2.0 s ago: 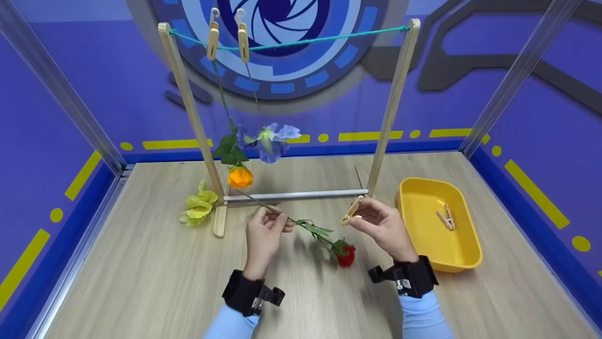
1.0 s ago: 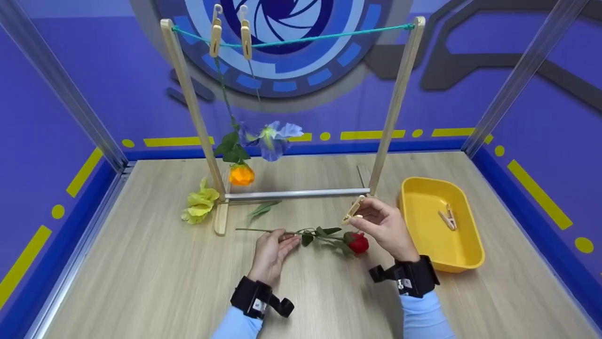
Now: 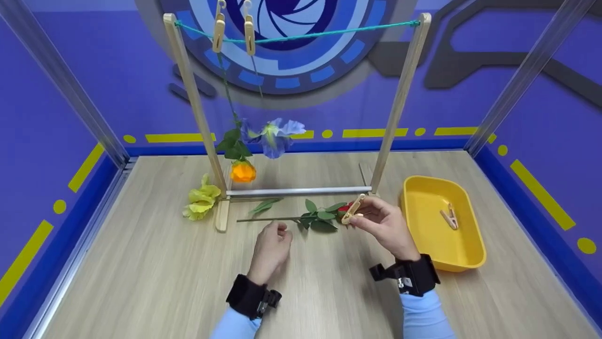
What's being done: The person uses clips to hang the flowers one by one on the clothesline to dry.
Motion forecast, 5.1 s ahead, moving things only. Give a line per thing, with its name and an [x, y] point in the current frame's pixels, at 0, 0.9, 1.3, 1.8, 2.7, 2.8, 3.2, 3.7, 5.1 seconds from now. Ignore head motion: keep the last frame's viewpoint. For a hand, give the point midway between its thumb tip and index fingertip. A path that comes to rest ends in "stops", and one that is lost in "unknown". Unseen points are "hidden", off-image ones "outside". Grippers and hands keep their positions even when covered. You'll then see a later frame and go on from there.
red rose with leafy stem: [315, 218] [315, 218] [315, 218] [316, 219] [307, 220] [305, 220] [302, 215] [299, 208] [309, 177]
tan clothespin with hook: [353, 209] [351, 209] [351, 209] [351, 210] [351, 209] [351, 209] [352, 209] [352, 209] [366, 150]
left hand: [293, 233] [283, 225] [280, 222] [281, 222] [274, 202] [275, 200] [279, 191] [282, 184] [315, 136]
right hand: [355, 217] [354, 217] [353, 217] [354, 217] [353, 217] [353, 217] [353, 216] [354, 216] [365, 162]

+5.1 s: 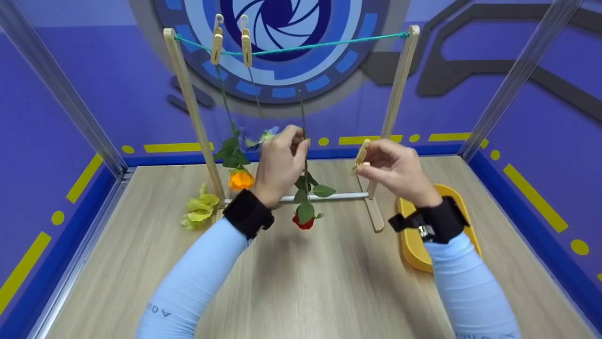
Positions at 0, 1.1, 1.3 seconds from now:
red rose with leafy stem: [306, 184] [324, 148] [324, 142]
tan clothespin with hook: [361, 156] [341, 52] [337, 44]
left hand: [312, 144] [328, 98] [328, 92]
right hand: [361, 168] [340, 61] [337, 52]

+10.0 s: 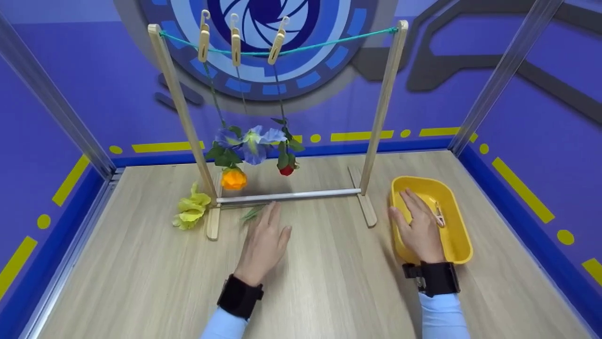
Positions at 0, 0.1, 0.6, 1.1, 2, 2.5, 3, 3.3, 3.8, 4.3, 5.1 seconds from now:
pale pink clothespin with hook: [439, 216] [439, 216] hidden hidden hidden hidden hidden [399, 181] [367, 200] [332, 218] [321, 225]
left hand: [289, 218] [298, 221] [327, 227] [349, 229] [359, 233] [355, 231] [345, 228] [335, 226] [317, 223] [316, 228] [321, 238]
right hand: [400, 203] [404, 203] [419, 201] [426, 204] [433, 213] [434, 213] [419, 195] [397, 188] [364, 205] [338, 220] [331, 225]

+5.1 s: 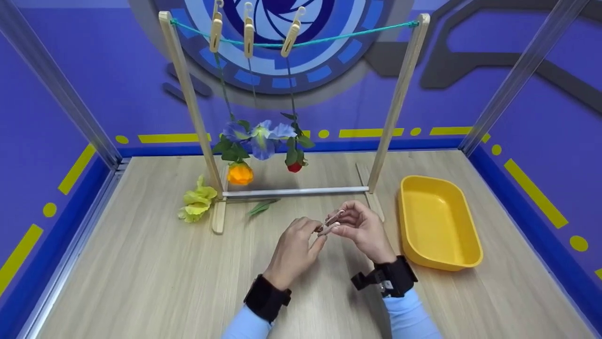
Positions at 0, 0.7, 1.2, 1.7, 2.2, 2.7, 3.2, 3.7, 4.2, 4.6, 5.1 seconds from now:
pale pink clothespin with hook: [329, 224] [328, 221] [334, 218] [337, 217] [340, 216] [341, 215] [342, 215] [344, 214] [346, 213] stops
yellow flower with stem: [200, 202] [200, 202] [200, 202] [200, 202] [201, 203] [199, 207] [202, 218] [236, 253] [284, 256] [308, 255] [333, 252]
left hand: [328, 237] [329, 236] [301, 223] [256, 206] [253, 206] [253, 206] [258, 209] [278, 212] [294, 209] [297, 213] [299, 220]
right hand: [338, 224] [335, 223] [340, 222] [343, 221] [345, 220] [346, 219] [347, 218] [349, 218] [351, 218] stops

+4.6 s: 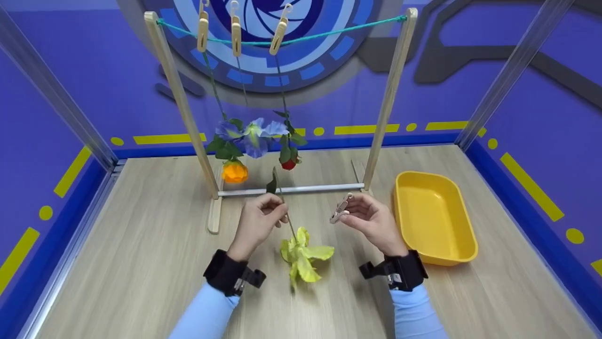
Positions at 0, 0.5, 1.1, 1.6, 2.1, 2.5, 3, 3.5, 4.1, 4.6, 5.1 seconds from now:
yellow flower with stem: [301, 252] [326, 249] [342, 241] [343, 244] [347, 247] [347, 248] [347, 248] [347, 248] [347, 249] [338, 263] [320, 279]
left hand: [291, 211] [293, 218] [297, 225] [300, 233] [302, 241] [300, 242] [295, 238] [295, 243] [292, 247] [290, 241] [293, 222]

